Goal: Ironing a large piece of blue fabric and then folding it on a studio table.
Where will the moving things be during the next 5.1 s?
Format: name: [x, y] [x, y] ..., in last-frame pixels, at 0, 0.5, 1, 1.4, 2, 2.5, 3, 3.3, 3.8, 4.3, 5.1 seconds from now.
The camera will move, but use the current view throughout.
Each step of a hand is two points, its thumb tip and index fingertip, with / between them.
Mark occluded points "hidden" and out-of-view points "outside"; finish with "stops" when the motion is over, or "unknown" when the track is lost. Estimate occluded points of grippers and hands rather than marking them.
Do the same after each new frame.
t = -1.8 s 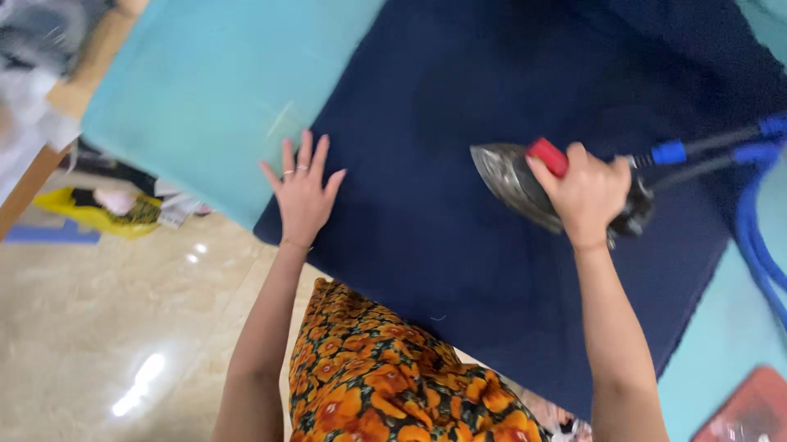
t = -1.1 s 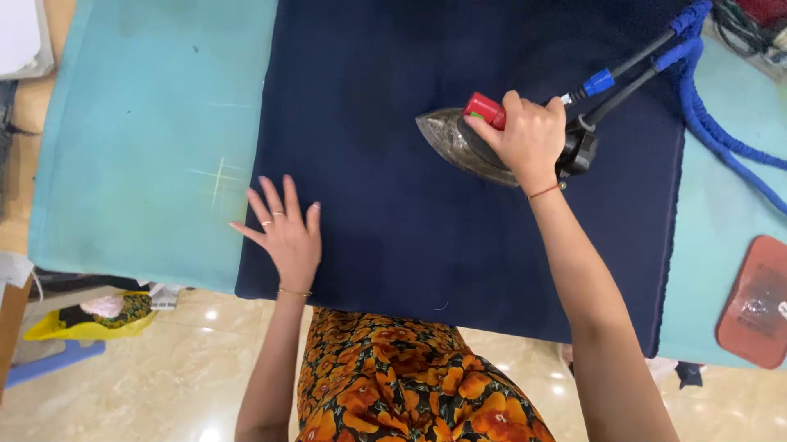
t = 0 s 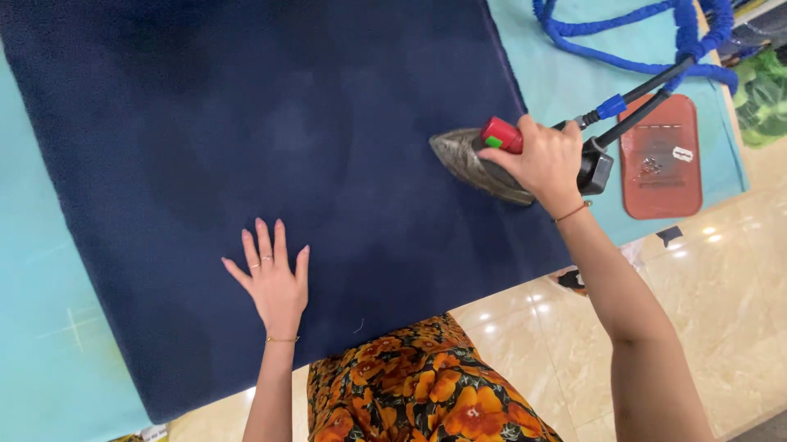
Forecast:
steam iron with red handle: [514, 163] [604, 160] [656, 134] [647, 148] [628, 146] stops
large navy blue fabric: [289, 160] [289, 160] [289, 160] [289, 160] [332, 175] [340, 185] [355, 215] [339, 208] [324, 187] [334, 194] [313, 181]
left hand: [307, 249]/[279, 224] [307, 246]/[278, 223] [316, 240]/[286, 219] [318, 241]/[291, 220] [162, 327]/[117, 338] [129, 299]/[132, 307] outside outside [145, 414]/[148, 406] outside [201, 334]/[154, 329]
right hand: [484, 145]/[528, 143] [596, 132]/[621, 127] [671, 109]/[686, 115] [655, 133]/[689, 113] [522, 172]/[537, 165] [552, 166]/[554, 168] [591, 272]/[579, 262] [545, 284]/[540, 279] [537, 241]/[530, 237] [568, 251]/[557, 241] [535, 208]/[539, 211]

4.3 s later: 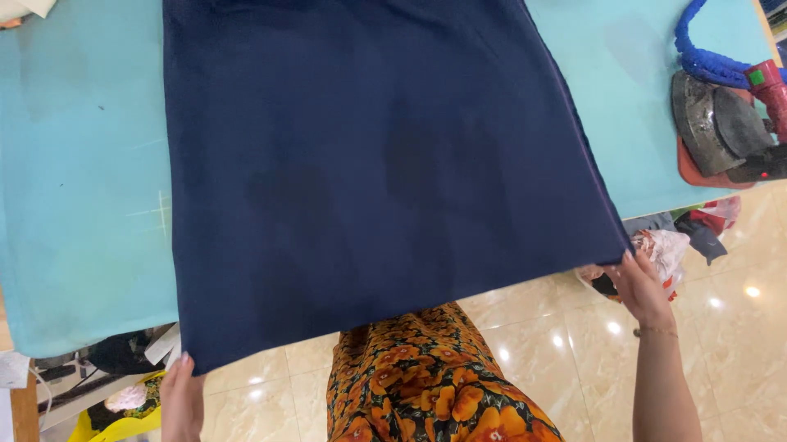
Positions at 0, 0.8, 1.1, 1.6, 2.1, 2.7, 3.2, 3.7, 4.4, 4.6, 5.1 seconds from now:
large navy blue fabric: [375, 153] [362, 135] [366, 114] [369, 101] [358, 97] [352, 72] [349, 20] [339, 86] [332, 126] [335, 118] [353, 108]
left hand: [188, 354]/[202, 355] [238, 264]/[201, 252] [242, 237]/[204, 222] [226, 220]/[191, 209] [206, 162]/[169, 153] outside [101, 77]/[112, 85] [183, 110]/[151, 99] [129, 85]/[126, 88] [170, 53]/[145, 37] [257, 73]/[241, 69]
right hand: [624, 253]/[613, 240] [594, 200]/[599, 205] [548, 136]/[563, 118] [552, 84]/[564, 81] [494, 52]/[494, 47] outside [525, 38]/[521, 21] [475, 35]/[478, 29] [368, 58]/[369, 49] [353, 69]/[355, 47] outside

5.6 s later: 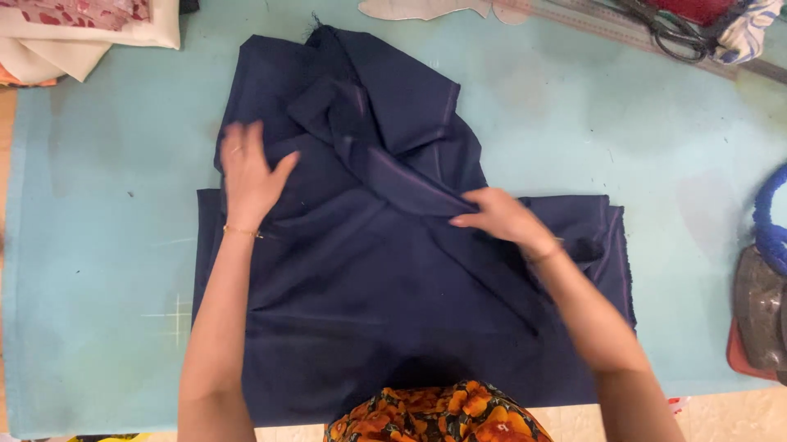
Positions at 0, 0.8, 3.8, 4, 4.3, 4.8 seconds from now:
large navy blue fabric: [393, 252] [428, 187] [405, 199] [400, 203] [420, 220] [428, 237]
left hand: [292, 149]/[263, 118] [166, 20]/[130, 3] unknown
right hand: [457, 222]/[466, 199] outside [684, 386]/[703, 388] [666, 369]/[688, 369] [666, 365]/[683, 365] [680, 389]/[681, 404]

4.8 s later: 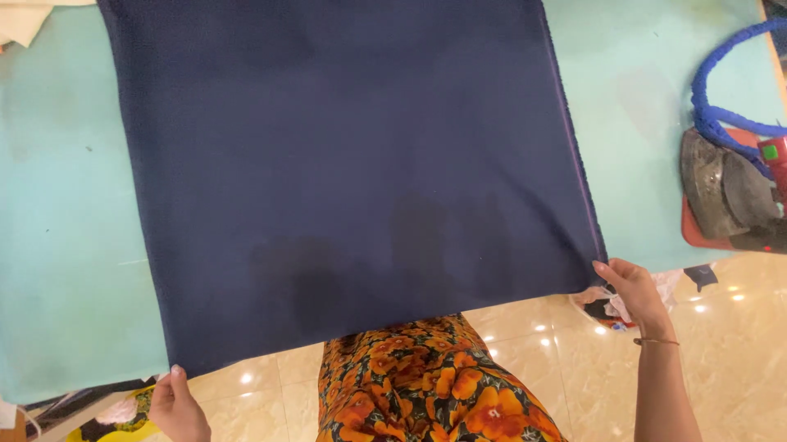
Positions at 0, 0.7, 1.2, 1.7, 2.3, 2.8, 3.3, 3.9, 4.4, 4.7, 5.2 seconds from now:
steam iron with red handle: [738, 190] [738, 190] [738, 190] [738, 190] [738, 190] [738, 190] [754, 156] [683, 182] [439, 236] [381, 256] [280, 189]
large navy blue fabric: [357, 160] [372, 166] [375, 153] [365, 135] [369, 116] [343, 137] stops
left hand: [178, 370]/[187, 374] [188, 385]/[194, 379] [193, 384]/[195, 385] [314, 226]/[301, 191] [165, 75]/[129, 50] [259, 243]/[222, 227] [266, 246]/[224, 237] [345, 238]/[316, 213] [292, 260]/[257, 242] [212, 320]/[176, 325] [225, 334]/[242, 340]
right hand: [597, 264]/[600, 277] [623, 261]/[626, 274] [610, 267]/[624, 267] [416, 188]/[410, 156] [406, 3]/outside [542, 162]/[554, 131] [770, 164]/outside [697, 166]/[727, 164] [441, 233]/[447, 213] [368, 273]/[390, 250] [252, 177]/[287, 155]

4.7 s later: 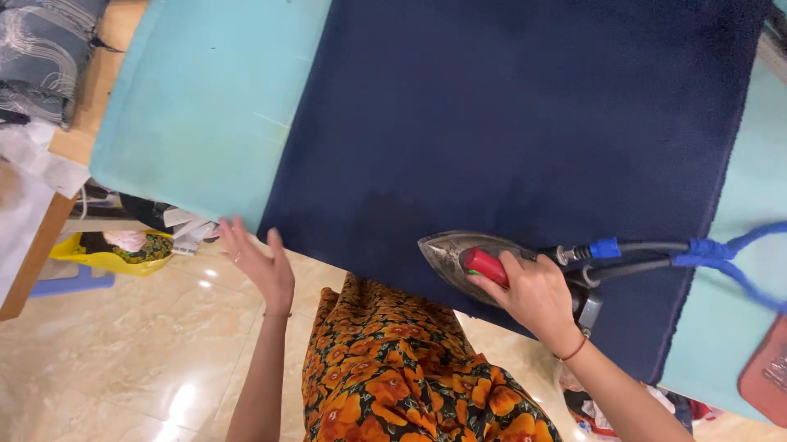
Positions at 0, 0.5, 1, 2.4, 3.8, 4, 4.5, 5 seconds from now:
steam iron with red handle: [502, 274] [465, 159] [390, 235] [411, 161] [466, 56] [469, 53] [471, 47] [463, 136]
left hand: [282, 230]/[247, 214] [271, 248]/[280, 263] [280, 255]/[283, 273] [391, 229]/[382, 212] [397, 214]/[378, 186] [397, 214]/[378, 185] [395, 216]/[379, 185] [376, 218]/[367, 197]
right hand: [473, 280]/[507, 273] [432, 132]/[473, 133] [350, 251]/[388, 234] [372, 143]/[414, 148] [432, 4]/[467, 28] [439, 2]/[472, 26] outside/[476, 21] [426, 107]/[462, 118]

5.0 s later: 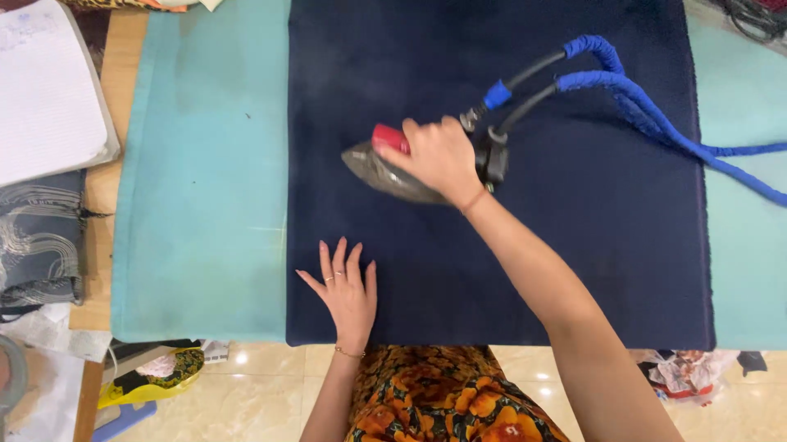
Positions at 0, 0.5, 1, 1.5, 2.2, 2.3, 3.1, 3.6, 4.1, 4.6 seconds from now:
steam iron with red handle: [421, 166] [454, 259] [456, 152] [459, 130] [453, 176] [456, 161] [459, 171] [461, 216] [460, 115] [487, 238]
left hand: [372, 263]/[357, 247] [371, 271]/[365, 270] [380, 276]/[378, 278] [388, 279]/[369, 256] [389, 279]/[369, 256] [389, 278]/[369, 255] [389, 276]/[369, 253] stops
right hand: [378, 149]/[416, 145] [414, 267]/[451, 258] [415, 132]/[458, 129] [419, 101]/[459, 98] [410, 164]/[454, 160] [414, 146]/[455, 142] [417, 162]/[458, 157] [421, 217]/[461, 210] [421, 82]/[461, 81] [447, 233]/[485, 226]

